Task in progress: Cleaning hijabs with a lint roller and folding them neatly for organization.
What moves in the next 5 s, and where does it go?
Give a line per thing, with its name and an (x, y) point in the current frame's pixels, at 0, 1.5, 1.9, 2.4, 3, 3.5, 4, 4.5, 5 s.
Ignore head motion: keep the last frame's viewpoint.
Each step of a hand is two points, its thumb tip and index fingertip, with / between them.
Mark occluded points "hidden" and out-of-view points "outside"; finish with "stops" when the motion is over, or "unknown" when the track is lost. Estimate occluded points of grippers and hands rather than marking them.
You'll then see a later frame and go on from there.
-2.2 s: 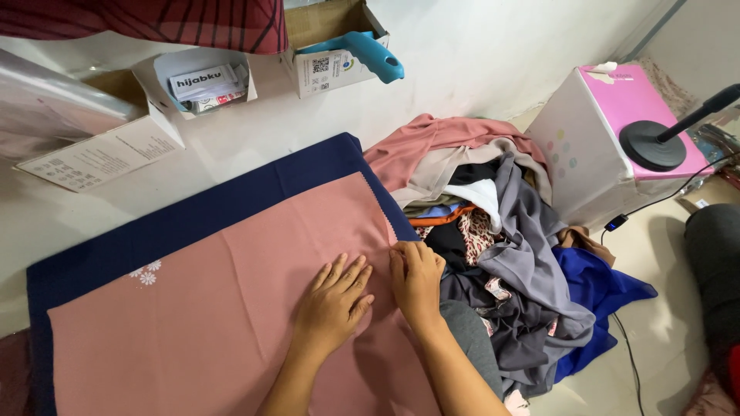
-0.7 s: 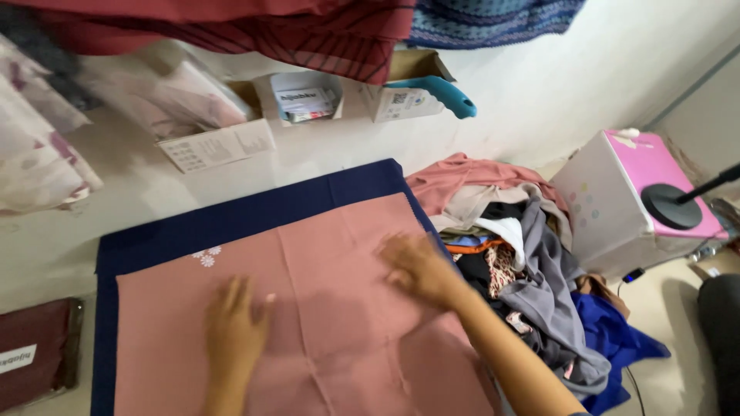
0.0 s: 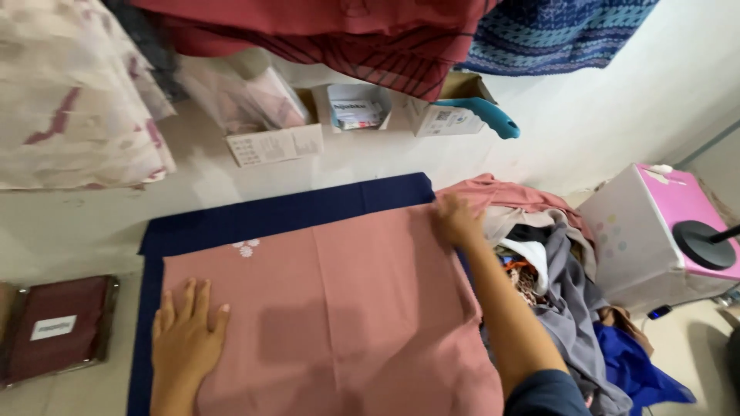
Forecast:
pink hijab with white floral print: (330, 329) (328, 344) stops
lint roller with teal handle: (474, 110) (201, 316) (386, 258) (359, 258) (409, 218) (316, 317) (388, 306) (503, 182) (471, 97)
left hand: (225, 312)/(201, 285) (134, 325)/(148, 287) (221, 301)/(201, 276) (215, 299)/(198, 274) (222, 293)/(202, 266) (208, 318)/(190, 289) (223, 343)/(203, 310) (227, 339)/(203, 304) (236, 333)/(212, 307)
right hand: (439, 198)/(446, 192) (240, 308)/(213, 302) (417, 260)/(401, 247) (397, 260)/(374, 244) (432, 213)/(417, 203) (352, 309)/(328, 295) (415, 304)/(395, 295) (545, 202)/(536, 178) (495, 97)/(505, 82)

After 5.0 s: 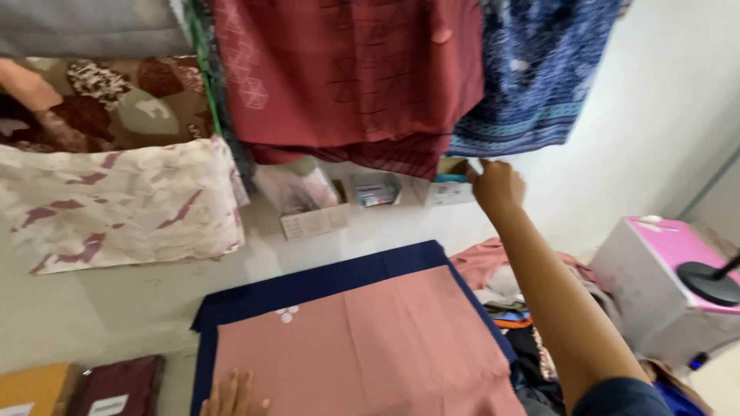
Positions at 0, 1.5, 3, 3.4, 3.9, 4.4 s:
pink hijab with white floral print: (361, 367) outside outside outside (358, 355) (343, 347)
lint roller with teal handle: (456, 177) (463, 192) stops
left hand: (267, 397)/(247, 371) outside outside outside (159, 329)/(148, 326) (227, 298)/(222, 292)
right hand: (472, 175)/(479, 165) (530, 367)/(510, 357) (474, 347)/(476, 340) (557, 349)/(560, 347) (510, 246)/(511, 240) (423, 246)/(431, 249)

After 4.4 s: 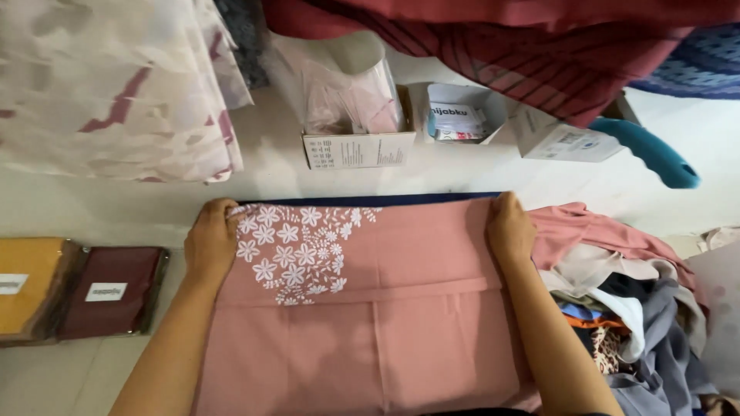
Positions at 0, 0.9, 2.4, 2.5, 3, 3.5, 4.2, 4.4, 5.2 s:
lint roller with teal handle: (634, 141) (634, 141) (435, 266) (486, 270) (482, 243) (530, 239) (623, 121) (628, 147) (628, 147)
left hand: (237, 217)/(231, 208) (273, 277)/(267, 243) (261, 291)/(256, 260) (260, 292)/(255, 262) (259, 295)/(249, 261) (260, 294)/(250, 260) (260, 291)/(248, 257) (254, 287)/(244, 255) (244, 222)/(245, 216)
right hand: (496, 199)/(505, 204) (515, 237)/(515, 220) (483, 268)/(456, 259) (537, 284)/(508, 268) (544, 265)/(509, 236) (596, 270)/(554, 233) (634, 159)/(661, 128) (646, 161)/(679, 144) (486, 215)/(486, 208)

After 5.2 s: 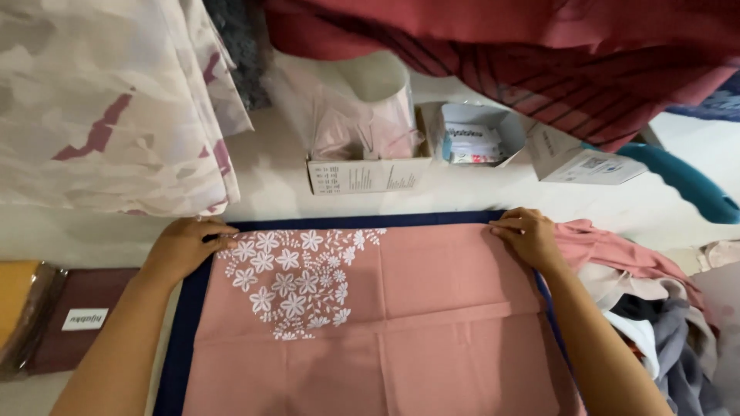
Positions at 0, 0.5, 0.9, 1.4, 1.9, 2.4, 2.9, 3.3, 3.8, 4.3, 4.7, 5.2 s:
pink hijab with white floral print: (379, 329) (379, 327) (387, 382) (385, 401) (392, 397) (379, 366) outside (394, 246) (380, 319) (378, 327) stops
left hand: (234, 240)/(236, 233) (225, 228)/(223, 223) (153, 380)/(169, 361) outside (226, 411)/(214, 400) (222, 339)/(219, 330) (152, 408)/(156, 403) (107, 292)/(110, 281) (195, 393)/(201, 380) (278, 330)/(264, 294) (276, 336)/(253, 293) (274, 333)/(250, 288)
right hand: (492, 230)/(492, 222) (509, 218)/(511, 219) (616, 332)/(607, 335) outside (578, 379)/(576, 359) (524, 316)/(526, 305) (661, 357)/(651, 357) (662, 258)/(649, 254) (575, 366)/(560, 350) (422, 335)/(418, 307) (500, 312)/(515, 279) (717, 182)/outside

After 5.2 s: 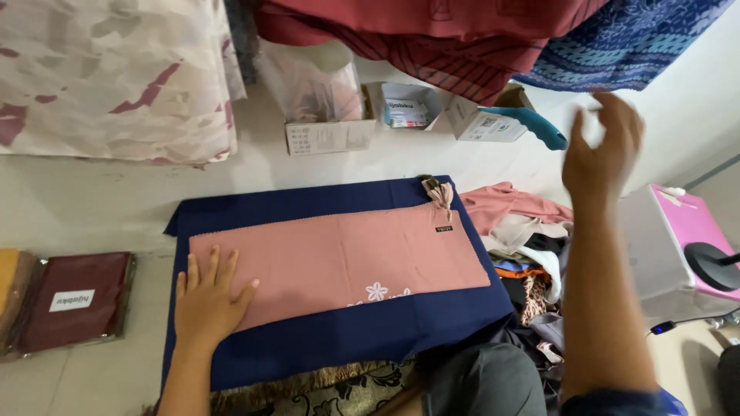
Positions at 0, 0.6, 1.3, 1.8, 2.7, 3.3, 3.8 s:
lint roller with teal handle: (524, 119) (392, 191) (421, 245) (375, 267) (484, 244) (486, 231) (530, 79)
left hand: (254, 287)/(229, 252) (231, 274)/(221, 253) (229, 278)/(221, 255) (228, 275)/(217, 253) (234, 275)/(222, 254) (229, 279)/(215, 254) (209, 282)/(186, 290)
right hand: (550, 125)/(567, 104) (438, 214)/(427, 205) (469, 237)/(430, 237) (433, 257)/(390, 257) (528, 243)/(495, 233) (527, 239)/(498, 221) (571, 119)/(566, 88)

